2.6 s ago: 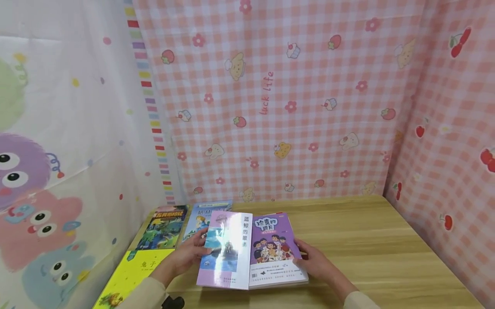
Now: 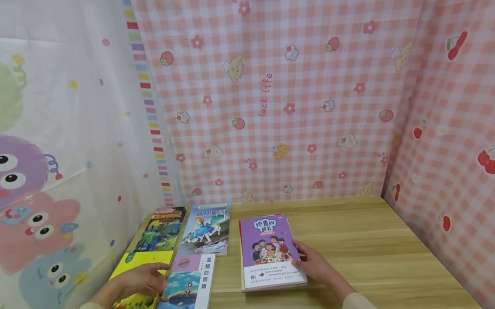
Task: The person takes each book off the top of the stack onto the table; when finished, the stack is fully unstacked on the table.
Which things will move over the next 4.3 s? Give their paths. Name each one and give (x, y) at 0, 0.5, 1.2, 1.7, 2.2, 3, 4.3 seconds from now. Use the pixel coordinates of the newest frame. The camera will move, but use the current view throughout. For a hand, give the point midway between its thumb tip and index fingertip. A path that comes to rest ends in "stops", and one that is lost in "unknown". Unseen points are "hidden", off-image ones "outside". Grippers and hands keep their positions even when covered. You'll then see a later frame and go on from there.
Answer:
purple book with cartoon family: (270, 251) (270, 251) (270, 251) (270, 251) (273, 251) (280, 246) (312, 223)
left hand: (173, 271) (185, 260) (217, 243) (240, 248) (246, 248) (251, 247) (256, 251)
right hand: (290, 247) (290, 246) (291, 246) (290, 248) (293, 248) (303, 248) (331, 228)

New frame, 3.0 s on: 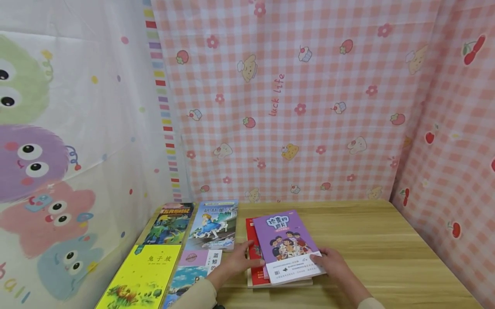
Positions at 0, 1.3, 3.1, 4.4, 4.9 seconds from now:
purple book with cartoon family: (287, 245) (319, 224) (325, 226) (322, 232) (322, 232)
right hand: (309, 248) (338, 229) (341, 218) (299, 239) (297, 246)

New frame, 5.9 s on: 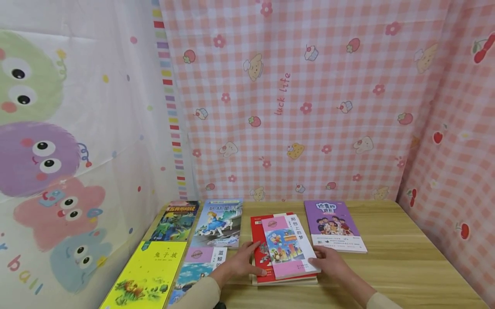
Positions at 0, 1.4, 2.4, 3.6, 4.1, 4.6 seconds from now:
pink and white book with colorful city picture: (290, 246) (302, 241) (335, 218) (382, 220) (381, 221) hidden
right hand: (307, 249) (320, 243) (349, 223) (400, 223) (403, 224) unknown

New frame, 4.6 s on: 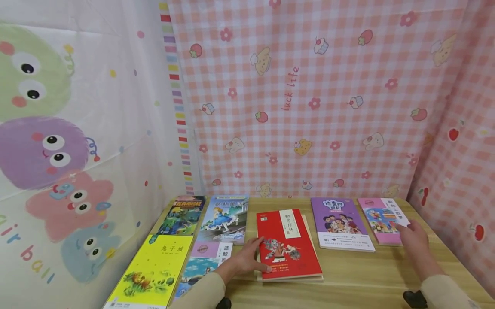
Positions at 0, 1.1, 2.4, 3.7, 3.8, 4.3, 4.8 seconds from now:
red book with white title strip: (288, 245) (288, 245) (301, 249) (300, 251) (300, 250) (305, 252) (320, 252)

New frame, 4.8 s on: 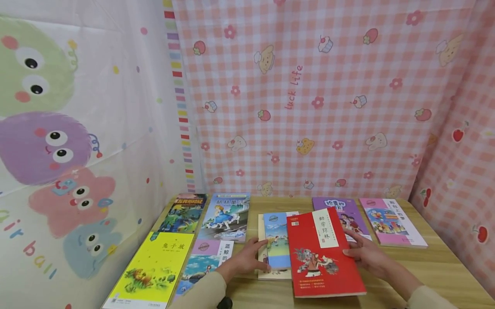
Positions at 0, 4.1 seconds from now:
red book with white title strip: (323, 251) (429, 281)
right hand: (337, 236) (428, 246)

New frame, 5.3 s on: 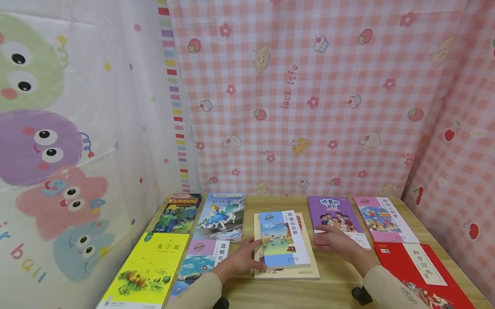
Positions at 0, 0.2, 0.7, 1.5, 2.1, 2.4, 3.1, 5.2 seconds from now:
blue and white book with field picture: (284, 239) (284, 239) (284, 239) (291, 240) (311, 238) (317, 240) (334, 248) hidden
right hand: (312, 229) (306, 231) (300, 232) (304, 235) (323, 234) (329, 237) (347, 245) unknown

